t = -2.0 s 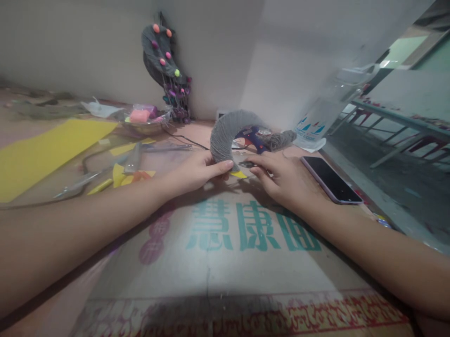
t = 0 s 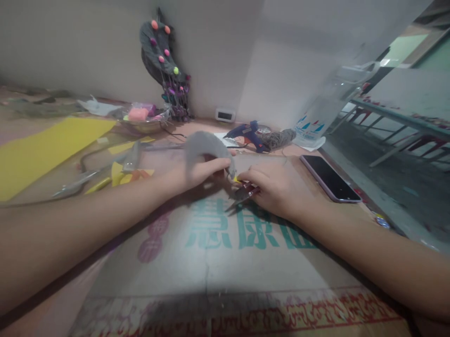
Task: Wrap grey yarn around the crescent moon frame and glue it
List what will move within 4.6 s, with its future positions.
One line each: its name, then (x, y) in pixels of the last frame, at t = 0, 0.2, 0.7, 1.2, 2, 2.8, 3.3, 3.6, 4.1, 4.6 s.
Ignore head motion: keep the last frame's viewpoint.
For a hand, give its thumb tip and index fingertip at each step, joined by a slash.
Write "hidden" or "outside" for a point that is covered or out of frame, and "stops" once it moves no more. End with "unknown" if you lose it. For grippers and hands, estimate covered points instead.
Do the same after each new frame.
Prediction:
grey yarn-wrapped crescent with yellow tip: (210, 143) (211, 143) (217, 139) (220, 143) (221, 140) (211, 132) (210, 132) (209, 134) (209, 139) (209, 138)
small dark thread snips: (243, 197) (263, 172) (259, 170) (262, 164) (267, 164) (244, 173) (241, 174) stops
left hand: (231, 161)/(231, 165) (234, 158)/(223, 171) (236, 159)/(224, 175) (238, 175)/(226, 183) (235, 179)/(230, 182) (230, 156)/(214, 175) stops
right hand: (244, 183)/(238, 185) (244, 170)/(247, 175) (235, 170)/(242, 180) (241, 163)/(246, 173) (240, 165)/(248, 172) (249, 173)/(238, 171) (247, 176)/(237, 172) (247, 175)/(239, 174) (247, 174)/(242, 174) (250, 174)/(241, 170)

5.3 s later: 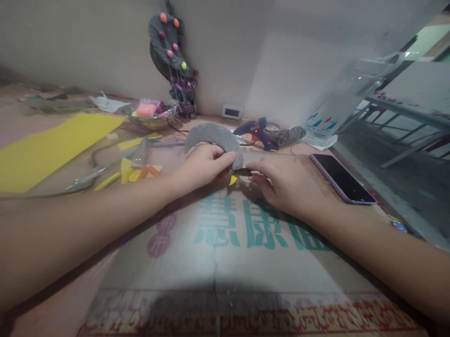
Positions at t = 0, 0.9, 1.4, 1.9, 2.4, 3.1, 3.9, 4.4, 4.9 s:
grey yarn-wrapped crescent with yellow tip: (217, 134) (218, 137) (218, 135) (218, 135) (219, 135) (218, 134) (237, 127) (236, 129) (233, 131)
small dark thread snips: (247, 172) (246, 173) (246, 173) (247, 174) (247, 174) (256, 169) (279, 157) (277, 158) (274, 157)
left hand: (237, 155)/(223, 177) (238, 156)/(226, 177) (238, 156)/(224, 179) (238, 156)/(223, 179) (238, 157)/(224, 180) (239, 155)/(224, 178) (247, 173)/(236, 183) (247, 166)/(238, 175) (243, 164)/(233, 177)
right hand: (256, 174)/(248, 172) (256, 173)/(247, 173) (258, 175)/(247, 173) (255, 176)/(246, 171) (255, 176)/(246, 174) (257, 174)/(248, 166) (253, 161)/(262, 167) (251, 162)/(259, 168) (250, 162)/(256, 170)

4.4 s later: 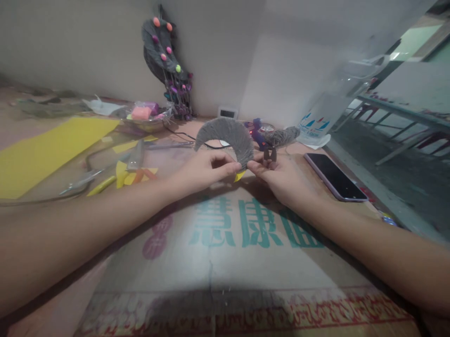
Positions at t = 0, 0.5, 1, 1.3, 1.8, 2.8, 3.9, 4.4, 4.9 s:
grey yarn-wrapped crescent with yellow tip: (230, 130) (227, 132) (226, 134) (221, 138) (216, 133) (218, 134) (208, 122) (207, 122) (224, 135)
small dark thread snips: (270, 158) (267, 158) (265, 162) (265, 162) (262, 161) (249, 171) (248, 168) (248, 176) (264, 156)
left hand: (241, 167)/(233, 176) (238, 165)/(228, 178) (238, 167)/(222, 179) (238, 159)/(225, 177) (235, 155)/(223, 175) (235, 159)/(219, 177) (225, 144)/(218, 164) (223, 142)/(217, 163) (237, 161)/(221, 176)
right hand: (245, 162)/(253, 169) (244, 163)/(251, 171) (243, 167)/(250, 173) (240, 169)/(248, 176) (243, 163)/(248, 171) (252, 171)/(245, 170) (250, 171)/(245, 166) (249, 180)/(238, 170) (245, 160)/(246, 166)

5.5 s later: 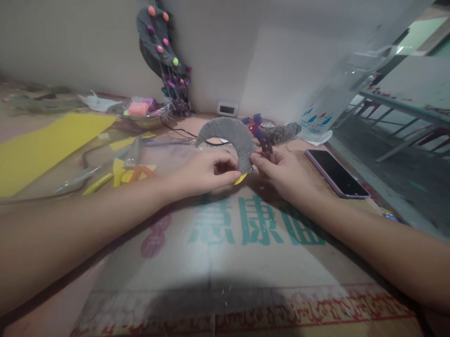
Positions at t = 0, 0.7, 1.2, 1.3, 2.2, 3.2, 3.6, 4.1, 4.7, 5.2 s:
grey yarn-wrapped crescent with yellow tip: (231, 130) (230, 132) (229, 131) (230, 130) (230, 129) (225, 136) (220, 139) (217, 134) stops
small dark thread snips: (267, 150) (266, 150) (266, 150) (266, 150) (265, 152) (263, 154) (259, 157) (255, 162) (248, 169) (246, 170)
left hand: (240, 174)/(234, 177) (242, 174)/(233, 178) (240, 176)/(232, 177) (241, 178)/(233, 178) (240, 171)/(230, 178) (242, 160)/(231, 176) (241, 164)/(228, 181) (237, 154)/(220, 173) stops
right hand: (250, 155)/(259, 165) (248, 153)/(262, 167) (248, 153)/(256, 166) (250, 153)/(258, 167) (249, 154)/(259, 169) (245, 157)/(259, 172) (240, 160)/(248, 173) (254, 165)/(241, 158) (251, 169)/(242, 164) (250, 171)/(241, 169)

